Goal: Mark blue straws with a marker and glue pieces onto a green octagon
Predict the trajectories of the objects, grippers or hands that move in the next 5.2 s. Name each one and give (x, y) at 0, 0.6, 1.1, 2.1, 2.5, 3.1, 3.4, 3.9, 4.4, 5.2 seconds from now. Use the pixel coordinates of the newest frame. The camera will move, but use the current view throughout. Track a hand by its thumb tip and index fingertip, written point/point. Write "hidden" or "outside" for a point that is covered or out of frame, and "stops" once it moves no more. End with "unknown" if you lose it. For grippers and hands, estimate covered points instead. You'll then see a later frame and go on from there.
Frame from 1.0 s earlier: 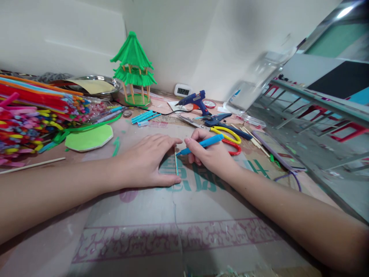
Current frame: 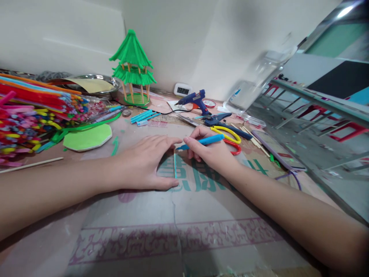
left hand: (176, 183)/(183, 145) (177, 184)/(184, 142) (178, 184)/(182, 143) (177, 184)/(180, 144) (177, 184)/(180, 140) (177, 183)/(183, 141) (178, 183)/(175, 161) (179, 182)/(175, 165) stops

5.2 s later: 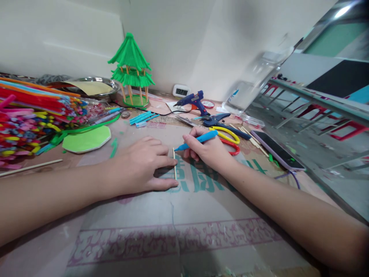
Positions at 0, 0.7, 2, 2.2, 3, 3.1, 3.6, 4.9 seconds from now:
left hand: (178, 183)/(176, 167) (177, 183)/(175, 167) (178, 183)/(176, 166) (177, 183)/(175, 166) (177, 182)/(176, 166) (177, 183)/(176, 166) (177, 183)/(175, 166) (177, 183)/(179, 148)

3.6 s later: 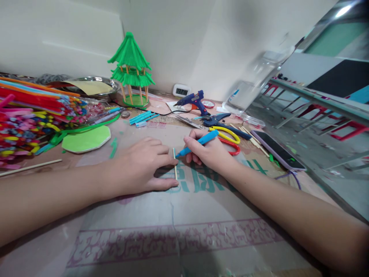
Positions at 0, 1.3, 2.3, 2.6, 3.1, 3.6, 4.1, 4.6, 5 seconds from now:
blue marker: (197, 145) (197, 147) (197, 147) (197, 147) (197, 147) (197, 148) (197, 152) stops
left hand: (177, 183)/(175, 166) (177, 183)/(179, 148) (177, 182)/(178, 147) (177, 185)/(179, 147) (174, 181)/(179, 146) (175, 181)/(178, 147) (176, 181)/(178, 147) (176, 181)/(178, 148) (176, 181)/(176, 150)
right hand: (179, 139)/(190, 146) (178, 142)/(189, 147) (179, 142)/(189, 149) (180, 142)/(189, 150) (177, 141)/(189, 148) (176, 142)/(188, 148) (176, 147)/(189, 153) (177, 150)/(188, 157) (176, 150)/(189, 155)

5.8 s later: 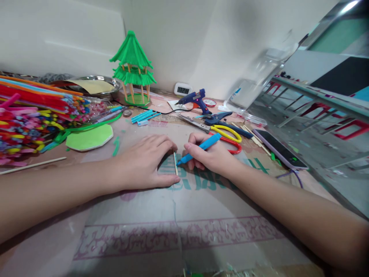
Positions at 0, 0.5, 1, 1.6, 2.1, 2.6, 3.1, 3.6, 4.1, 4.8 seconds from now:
blue marker: (199, 151) (199, 151) (199, 154) (199, 159) (199, 159) (199, 153) (200, 156) (199, 154) (199, 160) (199, 153)
left hand: (178, 179)/(173, 154) (174, 157)/(175, 157) (173, 155)/(174, 157) (173, 155)/(174, 158) (172, 155)/(174, 157) (172, 154)/(173, 157) (174, 159)/(178, 156) (174, 159)/(177, 156) (174, 159)/(177, 157) (175, 162)/(176, 157)
right hand: (178, 147)/(191, 153) (179, 149)/(191, 155) (178, 153)/(191, 158) (176, 160)/(191, 163) (176, 158)/(191, 163) (179, 151)/(191, 158) (179, 152)/(193, 159) (179, 150)/(191, 158) (178, 158)/(191, 163) (177, 151)/(191, 157)

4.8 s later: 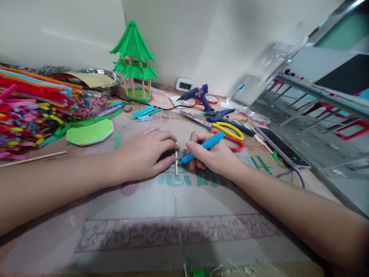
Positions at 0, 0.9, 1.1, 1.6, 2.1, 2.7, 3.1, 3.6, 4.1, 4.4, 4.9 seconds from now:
right hand: (179, 147)/(193, 154) (179, 143)/(192, 150) (179, 142)/(192, 149) (180, 142)/(193, 150) (181, 139)/(193, 148) (182, 145)/(192, 154) (180, 153)/(193, 159) stops

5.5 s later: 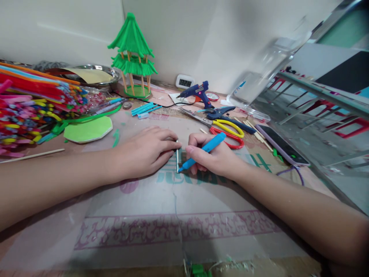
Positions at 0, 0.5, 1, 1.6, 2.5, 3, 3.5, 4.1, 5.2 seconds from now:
blue marker: (202, 153) (202, 145) (202, 143) (202, 144) (203, 142) (203, 144) (202, 141) (202, 143) (202, 147)
right hand: (178, 153)/(192, 158) (179, 141)/(193, 149) (181, 138)/(193, 147) (180, 139)/(192, 148) (182, 137)/(194, 146) (180, 138)/(193, 147) (181, 133)/(193, 143) (179, 137)/(193, 145) (180, 141)/(193, 151)

